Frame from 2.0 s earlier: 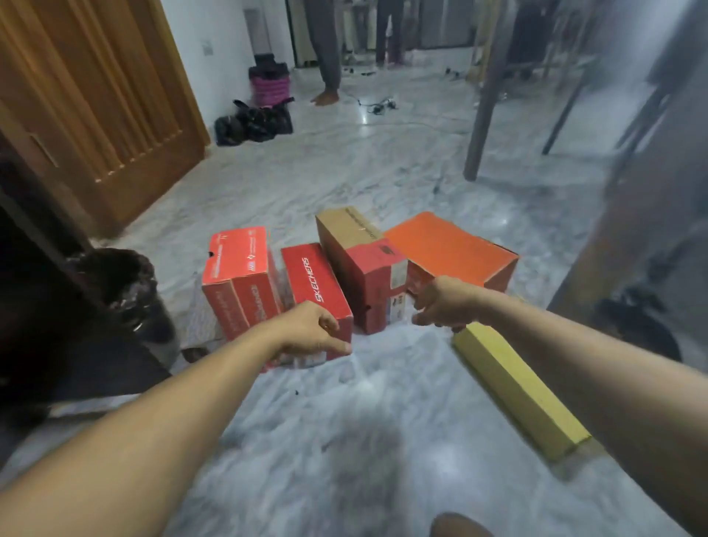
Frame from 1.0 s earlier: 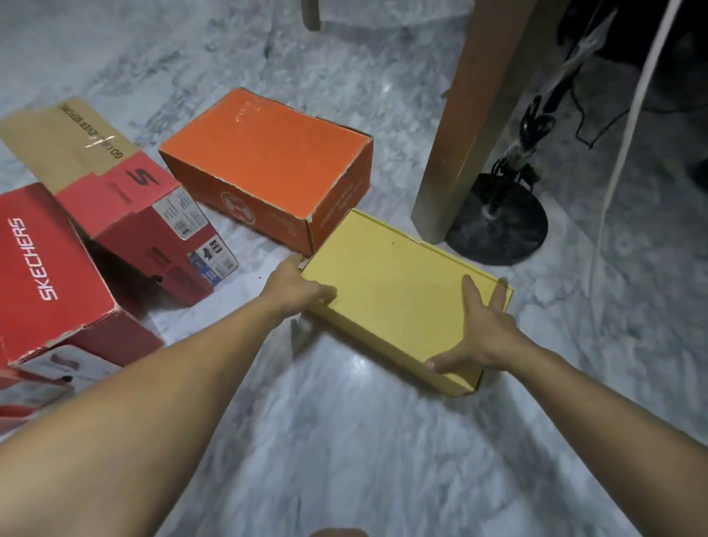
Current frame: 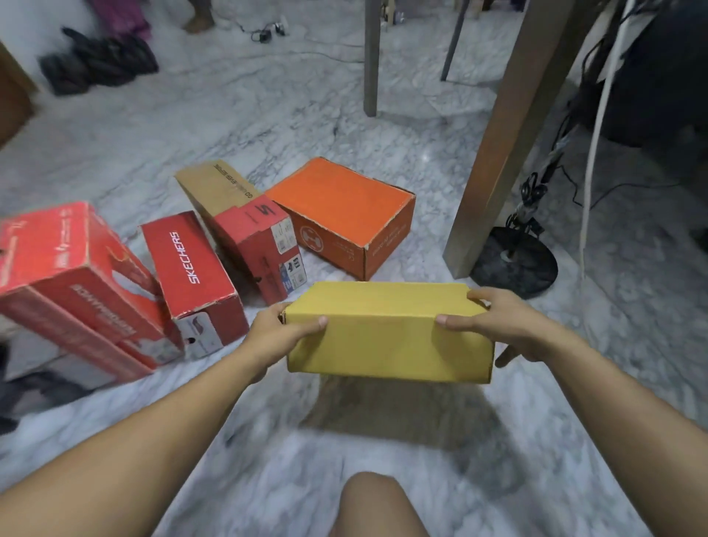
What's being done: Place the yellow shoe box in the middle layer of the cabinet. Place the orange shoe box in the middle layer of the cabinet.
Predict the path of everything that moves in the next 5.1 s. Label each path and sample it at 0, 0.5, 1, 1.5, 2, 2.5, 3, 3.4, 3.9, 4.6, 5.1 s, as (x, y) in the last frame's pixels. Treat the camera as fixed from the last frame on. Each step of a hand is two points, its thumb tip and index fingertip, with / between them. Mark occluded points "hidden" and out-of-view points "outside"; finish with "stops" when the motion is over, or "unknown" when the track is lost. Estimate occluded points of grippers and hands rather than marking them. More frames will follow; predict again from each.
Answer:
yellow shoe box: (389, 330) (233, 301) hidden hidden hidden hidden hidden hidden hidden hidden hidden
left hand: (325, 318)/(308, 305) (149, 298)/(148, 280) outside unknown
right hand: (434, 320)/(466, 291) (329, 256)/(353, 248) (62, 297)/(49, 124) unknown

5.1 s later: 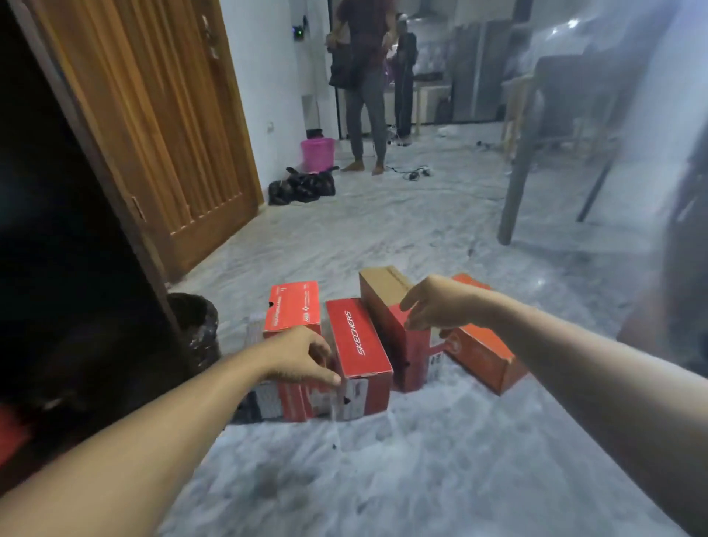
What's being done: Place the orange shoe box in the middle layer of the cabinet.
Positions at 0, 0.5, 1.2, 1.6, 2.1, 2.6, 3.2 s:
orange Dr. Osha shoe box: (483, 345) (483, 345) (512, 351) (517, 366) (517, 383) (526, 390) (542, 402)
left hand: (341, 382)/(332, 359) (456, 370)/(443, 349) (479, 368)/(470, 351) (485, 371)/(465, 346) (471, 343)/(451, 330) (482, 369)/(452, 336) (465, 311)/(465, 364)
right hand: (409, 326)/(402, 312) (507, 360)/(507, 354) (542, 404)/(550, 403) (558, 412)/(577, 398) (549, 412)/(574, 413) (576, 444)/(597, 404) (683, 393)/(656, 424)

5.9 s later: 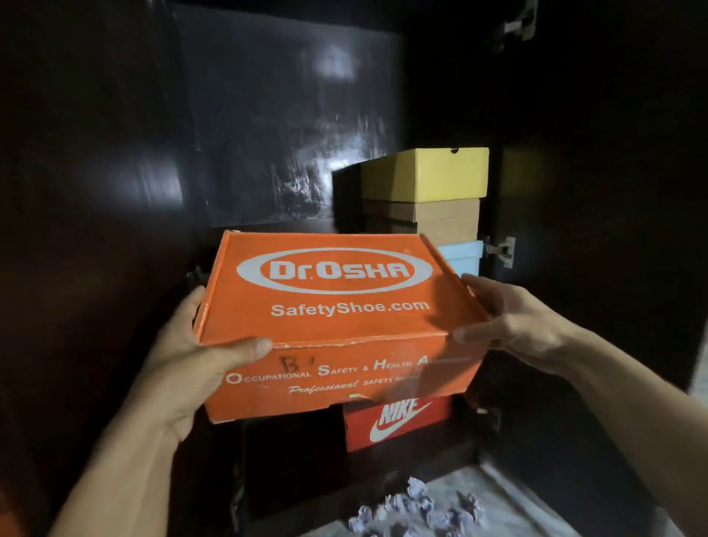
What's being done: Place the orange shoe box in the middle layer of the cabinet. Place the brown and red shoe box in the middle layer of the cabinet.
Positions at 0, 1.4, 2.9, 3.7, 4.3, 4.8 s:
orange Dr. Osha shoe box: (337, 321) (289, 263) hidden hidden hidden hidden
left hand: (279, 347)/(245, 282) (287, 268)/(268, 240) outside outside outside outside
right hand: (451, 341)/(438, 295) (370, 273)/(362, 230) outside unknown

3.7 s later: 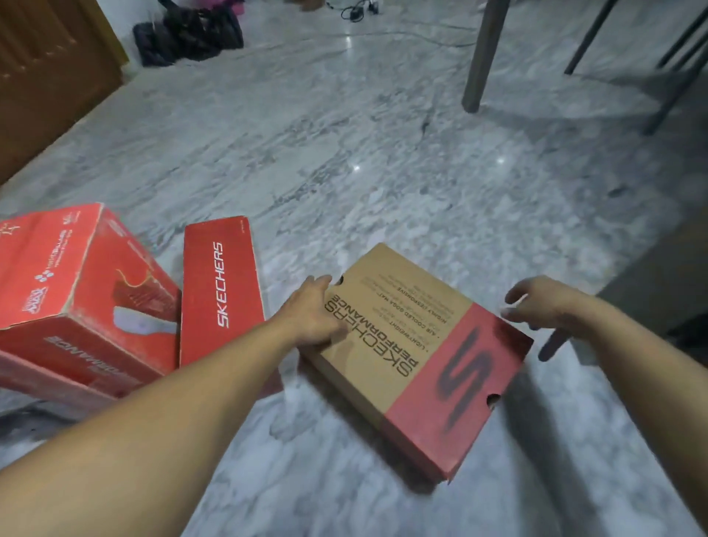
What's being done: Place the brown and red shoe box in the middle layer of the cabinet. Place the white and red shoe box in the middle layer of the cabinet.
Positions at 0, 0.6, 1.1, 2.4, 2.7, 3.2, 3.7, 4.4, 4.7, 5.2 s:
brown and red shoe box: (412, 360) (427, 351) (456, 357) hidden hidden hidden hidden hidden hidden hidden
left hand: (345, 330)/(327, 278) (380, 403)/(341, 323) (376, 426)/(339, 327) unknown
right hand: (506, 319)/(514, 316) (477, 361)/(513, 337) (527, 438)/(552, 301) unknown

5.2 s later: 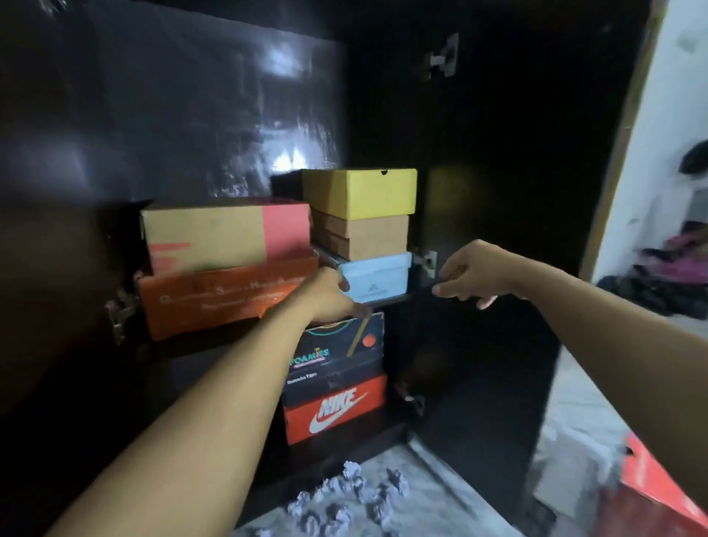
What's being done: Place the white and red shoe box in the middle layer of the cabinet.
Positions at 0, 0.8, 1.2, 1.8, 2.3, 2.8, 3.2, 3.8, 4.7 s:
white and red Skechers ArchFit shoe box: hidden outside outside outside outside outside outside outside (328, 249)
left hand: (373, 315)/(348, 304) outside outside outside outside outside outside outside/(703, 497) (266, 236)/(238, 215)
right hand: (434, 291)/(445, 286) outside outside outside outside outside outside outside (408, 244)/(454, 220)

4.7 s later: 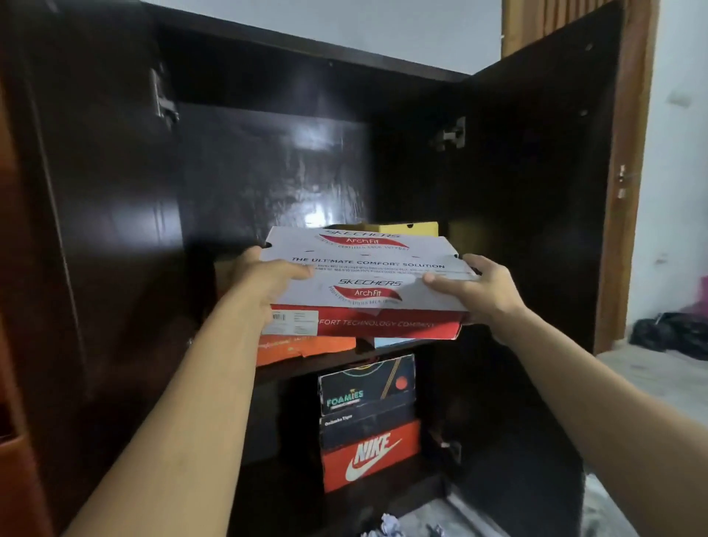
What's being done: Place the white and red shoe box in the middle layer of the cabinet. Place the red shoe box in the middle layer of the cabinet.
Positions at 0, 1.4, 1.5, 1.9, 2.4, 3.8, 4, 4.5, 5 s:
white and red Skechers ArchFit shoe box: (363, 281) (277, 221) (276, 224) (276, 227) (270, 222) hidden hidden hidden hidden
left hand: (315, 273)/(291, 257) (241, 224)/(216, 206) (244, 224)/(212, 205) (242, 233)/(208, 215) (303, 239)/(283, 216) outside/(642, 518) outside outside outside
right hand: (424, 276)/(459, 258) (320, 213)/(341, 198) (321, 217)/(342, 197) (332, 233)/(350, 204) (366, 242)/(374, 225) outside/(704, 513) outside outside outside

